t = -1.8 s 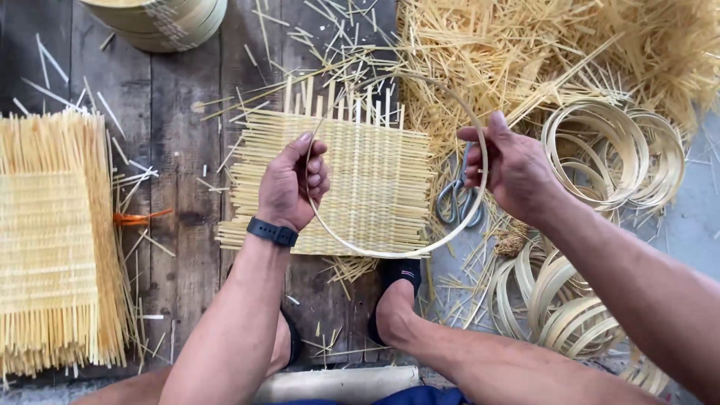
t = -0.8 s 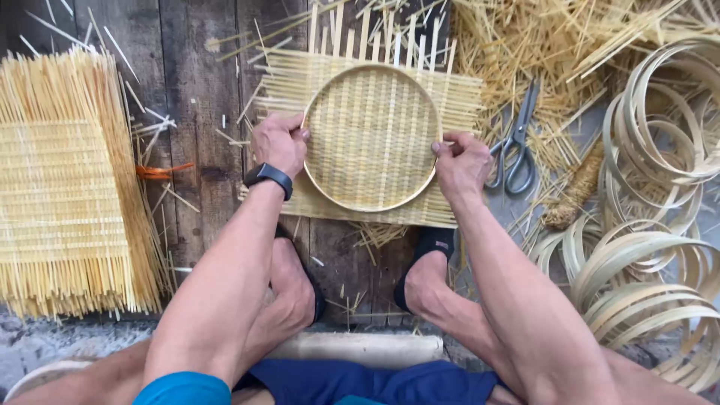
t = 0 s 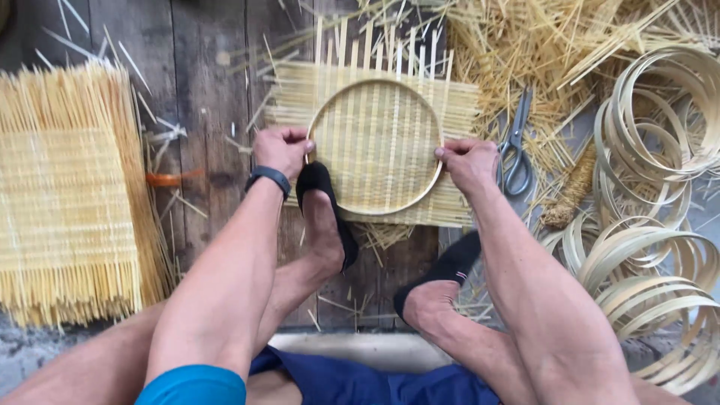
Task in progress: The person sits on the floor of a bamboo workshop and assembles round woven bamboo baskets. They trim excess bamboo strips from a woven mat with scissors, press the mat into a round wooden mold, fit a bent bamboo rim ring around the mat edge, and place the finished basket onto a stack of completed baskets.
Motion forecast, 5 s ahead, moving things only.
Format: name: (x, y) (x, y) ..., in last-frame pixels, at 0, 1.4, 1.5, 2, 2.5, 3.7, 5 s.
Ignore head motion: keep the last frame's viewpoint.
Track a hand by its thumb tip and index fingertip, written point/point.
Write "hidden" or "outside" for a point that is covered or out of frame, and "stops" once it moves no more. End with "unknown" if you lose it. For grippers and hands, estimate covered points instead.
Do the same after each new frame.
woven bamboo mat: (374, 141) (374, 116) (374, 123) (379, 140) (372, 147) (364, 120) (387, 134)
thin bamboo rim ring: (375, 146) (374, 141) (374, 143) (380, 154) (372, 159) (370, 127) (379, 139)
round wooden mold: hidden hidden hidden hidden hidden (370, 127) (381, 139)
gray metal scissors: (514, 146) (514, 146) (514, 146) (514, 146) (514, 146) (514, 146) (457, 140)
left hand: (310, 144)/(307, 134) (377, 72)/(379, 59) (376, 81)/(380, 73) (389, 77)/(381, 82) (377, 78)/(363, 92) (370, 194)/(372, 179) (406, 162)/(362, 96)
right hand: (437, 152)/(446, 146) (343, 199)/(347, 150) (364, 154)/(362, 131) (408, 83)/(410, 85) (424, 100)/(423, 124) outside/(650, 122) (450, 163)/(477, 146)

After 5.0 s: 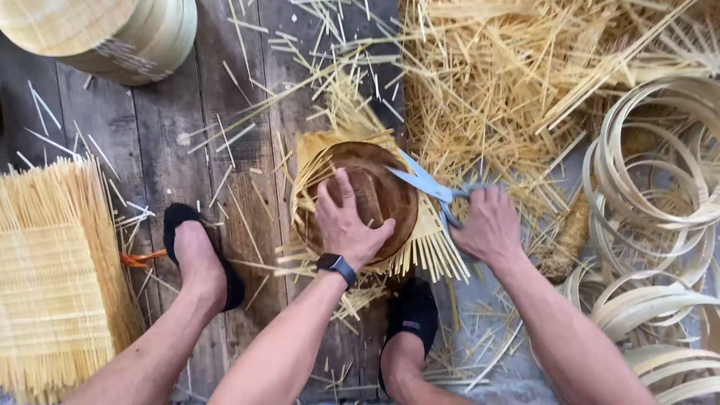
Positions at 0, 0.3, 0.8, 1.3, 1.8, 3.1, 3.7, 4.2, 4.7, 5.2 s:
woven bamboo mat: (358, 202) (361, 203) (368, 215) (364, 214) (368, 213) (358, 209) (365, 213) (360, 216) stops
thin bamboo rim ring: (358, 202) (361, 203) (369, 212) (368, 207) (368, 213) (363, 209) (369, 218) (360, 216) stops
round wooden mold: (360, 202) (364, 202) (370, 215) (369, 208) (369, 214) (363, 209) (369, 218) (359, 216) stops
gray metal scissors: (442, 195) (456, 187) (435, 180) (440, 177) (446, 180) (447, 179) (429, 178) (435, 177) stops
left hand: (390, 220)/(335, 165) (390, 227)/(347, 165) (381, 241)/(370, 168) (380, 232)/(363, 170) (371, 246)/(384, 179) (391, 229)/(348, 171) (381, 239)/(361, 173) (367, 249)/(368, 177) (376, 246)/(377, 189) (372, 259)/(385, 213)
right hand: (441, 214)/(471, 193) (456, 201)/(484, 200) (444, 188)/(471, 181) (470, 188)/(479, 184) (467, 188)/(482, 183) (472, 187)/(482, 184) (462, 187)/(469, 182) (460, 182)/(475, 187) (465, 186)/(478, 187) (461, 196)/(481, 197)

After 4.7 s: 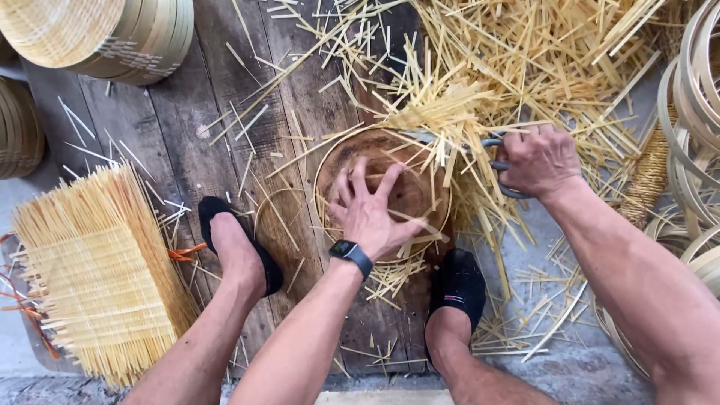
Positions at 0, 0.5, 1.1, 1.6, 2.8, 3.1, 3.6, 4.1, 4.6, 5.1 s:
woven bamboo mat: (382, 195) (383, 193) (382, 203) hidden hidden hidden hidden hidden hidden (423, 184)
thin bamboo rim ring: (382, 195) (383, 193) (382, 203) (381, 209) (357, 221) (363, 220) (368, 207) (362, 188) (354, 179) (425, 184)
round wooden mold: (382, 195) (383, 193) (382, 205) (377, 211) (369, 223) (369, 223) (372, 208) (369, 189) (388, 186) (464, 209)
gray metal scissors: (467, 144) (464, 150) (438, 147) (563, 131) (573, 119) stops
left hand: (405, 225)/(401, 165) (402, 239)/(411, 190) (378, 256)/(411, 209) (379, 197)/(356, 152) (299, 184)/(296, 181) (308, 181)/(304, 178) (309, 225)/(310, 223) (357, 247)/(354, 233) (323, 221)/(312, 175) (399, 190)/(386, 158)
right hand: (503, 150)/(519, 149) (500, 161)/(524, 161) (477, 146)/(491, 137) (558, 166)/(616, 132) (418, 222)/(428, 228) (422, 218)/(432, 224) (434, 211)/(440, 212) (424, 218)/(421, 219) (393, 229)/(458, 151) (390, 231)/(442, 168)

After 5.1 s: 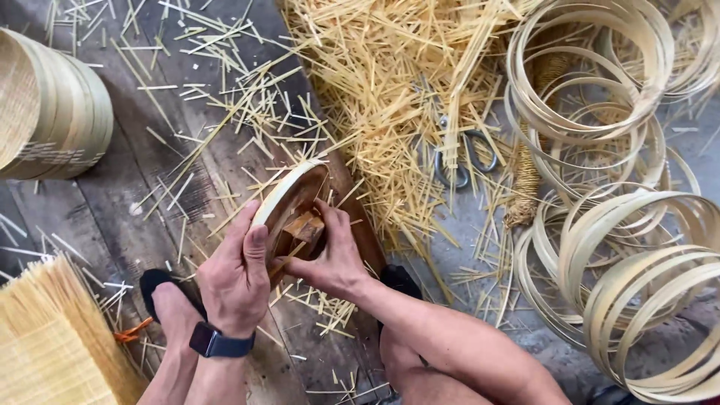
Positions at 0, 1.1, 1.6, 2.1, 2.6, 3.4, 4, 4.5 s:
woven bamboo mat: (288, 216) (221, 256) (220, 269) (190, 246) outside outside stops
thin bamboo rim ring: (290, 216) (221, 256) (220, 269) (190, 246) outside outside stops
round wooden mold: (297, 228) (413, 214) (411, 222) (418, 222) (426, 212) (364, 235) (272, 243) (272, 243)
woven bamboo mat: (51, 343) (51, 343) (51, 343) (51, 343) (51, 343) (51, 343) (51, 343) outside
left hand: (259, 226)/(249, 202) (287, 301)/(265, 271) (189, 230)/(205, 215) (192, 309)/(213, 293) outside (223, 234)/(229, 247) (60, 375)/(23, 383) outside
right hand: (281, 265)/(322, 198) (398, 232)/(425, 187) (398, 242)/(422, 195) (405, 240)/(426, 194) (422, 235)/(444, 195) (381, 226)/(387, 196) (357, 219)/(360, 215) (356, 222)/(355, 219)

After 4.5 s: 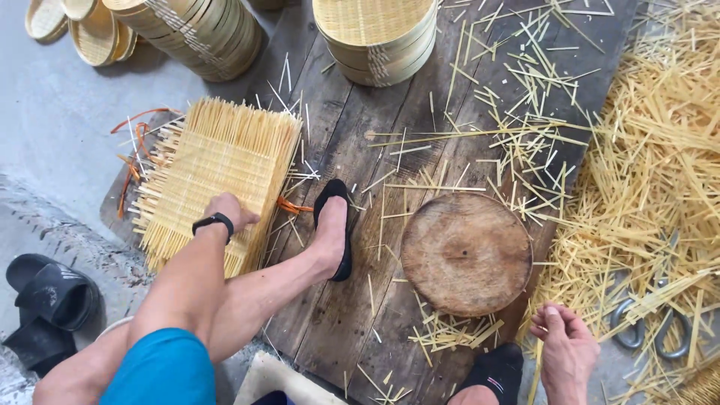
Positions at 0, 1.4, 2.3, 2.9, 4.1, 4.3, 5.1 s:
woven bamboo mat: (214, 186) (485, 249) (498, 244) (502, 252) stops
thin bamboo rim ring: hidden hidden hidden outside outside outside (614, 263)
left hand: (256, 217)/(231, 208) (425, 325)/(456, 306) (441, 306)/(483, 259) (455, 311)/(499, 262) (676, 394)/(701, 365) (632, 357)/(660, 342) (485, 210)/(512, 231)
right hand: (552, 310)/(548, 305) (549, 314)/(545, 296) (594, 316)/(599, 306) outside outside (684, 385)/(718, 355) outside

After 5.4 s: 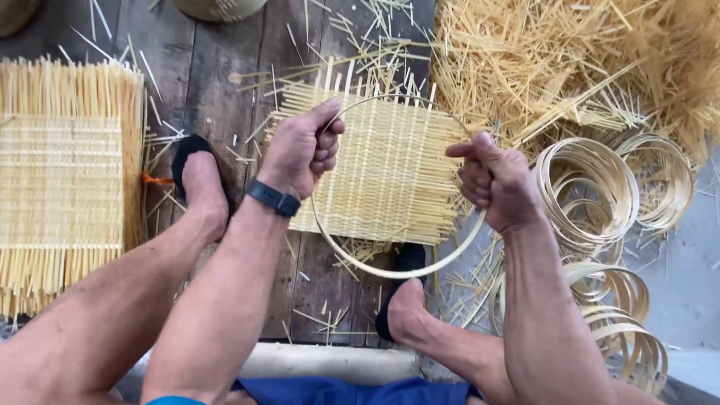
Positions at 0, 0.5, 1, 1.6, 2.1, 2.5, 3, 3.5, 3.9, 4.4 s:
woven bamboo mat: (371, 163) (371, 163) (371, 163) (371, 163) (371, 163) (371, 163) (361, 147) (350, 149) (361, 151) (355, 165)
thin bamboo rim ring: (399, 186) (348, 147) (336, 166) (343, 169) (346, 170) (344, 164) (353, 168) (344, 170) (353, 170) (354, 178)
left hand: (333, 103)/(335, 129) (272, 120)/(277, 116) (278, 155)/(274, 149) (288, 162)/(281, 159) (289, 163)/(282, 160) (324, 119)/(316, 106) (352, 116)/(356, 112) (345, 137)/(343, 137) (359, 115)/(356, 115) (360, 113)/(346, 125)
right hand: (485, 135)/(454, 155) (406, 165)/(414, 139) (390, 166)/(396, 160) (400, 169)/(406, 166) (403, 171)/(405, 166) (321, 208)/(332, 157) (314, 221)/(320, 179) (313, 240)/(315, 202) (320, 224)/(323, 185) (377, 119)/(377, 117)

